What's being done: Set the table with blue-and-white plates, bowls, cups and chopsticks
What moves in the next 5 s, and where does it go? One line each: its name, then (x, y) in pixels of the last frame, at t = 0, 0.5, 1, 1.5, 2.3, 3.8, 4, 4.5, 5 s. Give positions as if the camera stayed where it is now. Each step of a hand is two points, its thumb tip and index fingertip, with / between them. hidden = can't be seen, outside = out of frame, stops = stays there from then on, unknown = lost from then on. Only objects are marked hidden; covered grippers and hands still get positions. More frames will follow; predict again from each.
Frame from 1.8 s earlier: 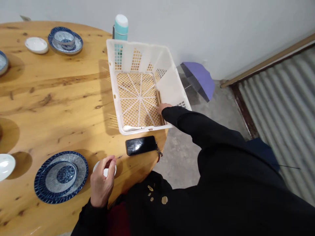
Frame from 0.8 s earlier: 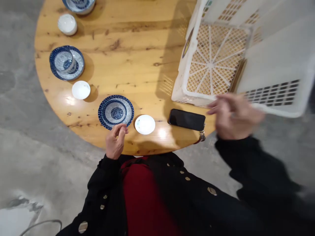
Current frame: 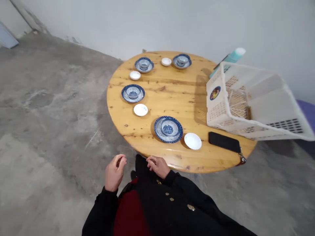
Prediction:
blue-and-white bowl: (182, 60) (182, 60) (182, 60) (182, 60) (182, 60) hidden (171, 53) (143, 65) (144, 67)
left hand: (124, 158)/(126, 158) (105, 126)/(107, 128) (96, 104)/(98, 107) (87, 76)/(90, 80) (115, 52)/(116, 56) unknown
right hand: (148, 161)/(146, 164) (123, 135)/(120, 138) (107, 110)/(105, 112) (96, 91)/(96, 92) (113, 68)/(112, 70) (132, 59)/(130, 65) (142, 53)/(141, 59) (143, 60)/(144, 66) (143, 64)/(145, 70)

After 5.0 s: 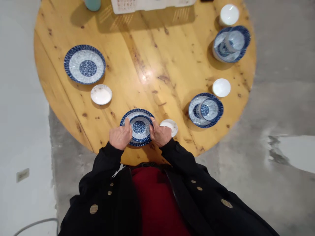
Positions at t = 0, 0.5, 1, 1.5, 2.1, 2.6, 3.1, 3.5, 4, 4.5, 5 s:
blue-and-white bowl: (140, 127) (143, 124) (214, 105) (206, 103) (202, 104) (201, 103) (226, 124) (284, 121) (304, 108) (300, 65) (268, 24)
left hand: (131, 126)/(127, 122) (136, 124)/(134, 130) (212, 105)/(206, 109) (213, 103)/(204, 105) (211, 105)/(202, 98) (208, 104)/(202, 103) (238, 124)/(229, 119) (311, 122)/(290, 116) outside outside/(306, 62) (295, 13)/(279, 19)
right hand: (149, 126)/(151, 119) (157, 125)/(158, 130) (239, 106)/(247, 112) (231, 102)/(224, 104) (224, 102)/(220, 98) (221, 106)/(217, 107) (251, 126)/(240, 125) outside/(300, 123) outside outside/(314, 62) outside/(304, 8)

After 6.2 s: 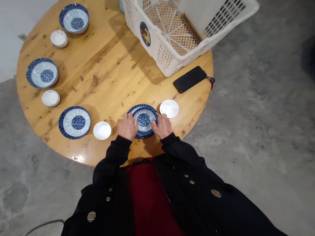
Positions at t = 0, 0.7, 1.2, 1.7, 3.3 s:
blue-and-white bowl: (144, 119) (143, 119) (143, 117) (152, 130) (279, 145)
left hand: (134, 119)/(132, 115) (135, 116)/(134, 112) (139, 116)/(140, 115) (145, 127)/(141, 121) (256, 138)/(246, 128)

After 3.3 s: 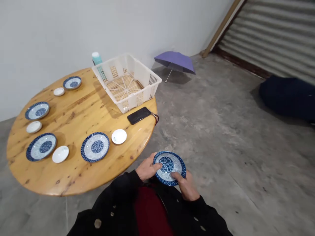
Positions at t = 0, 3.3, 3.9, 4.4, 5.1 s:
blue-and-white bowl: (169, 167) (109, 79) (113, 84) stops
left hand: (166, 164)/(166, 155) (109, 73)/(111, 76) (124, 103)/(125, 102) (130, 182)/(129, 176) (69, 214)/(76, 206)
right hand: (172, 172)/(169, 169) (113, 70)/(114, 71) (146, 82)/(146, 86) (143, 178)/(145, 177) (82, 199)/(88, 198)

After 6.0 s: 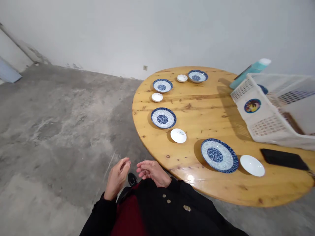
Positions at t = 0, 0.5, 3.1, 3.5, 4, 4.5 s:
blue-and-white plate: (198, 77) (198, 77) (198, 70) (173, 76) (162, 88) (161, 90)
left hand: (129, 164)/(131, 161) (119, 133)/(122, 135) (190, 63)/(189, 63) (169, 63)/(167, 65) (159, 74)/(156, 72) (159, 76)/(155, 76)
right hand: (139, 167)/(138, 167) (122, 136)/(122, 137) (152, 91)/(150, 97) (173, 74)/(171, 81) (168, 85)/(164, 87) (166, 89)/(163, 91)

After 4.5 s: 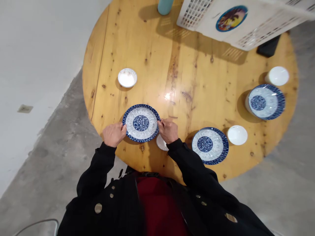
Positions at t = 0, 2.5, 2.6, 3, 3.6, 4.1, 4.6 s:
blue-and-white plate: (141, 123) (249, 145) (251, 144) (286, 156) outside outside outside
right hand: (159, 121)/(159, 127) (232, 144)/(228, 139) (231, 144)/(228, 138) (227, 145)/(222, 145) (285, 201)/(264, 195) (308, 232)/(285, 224) outside

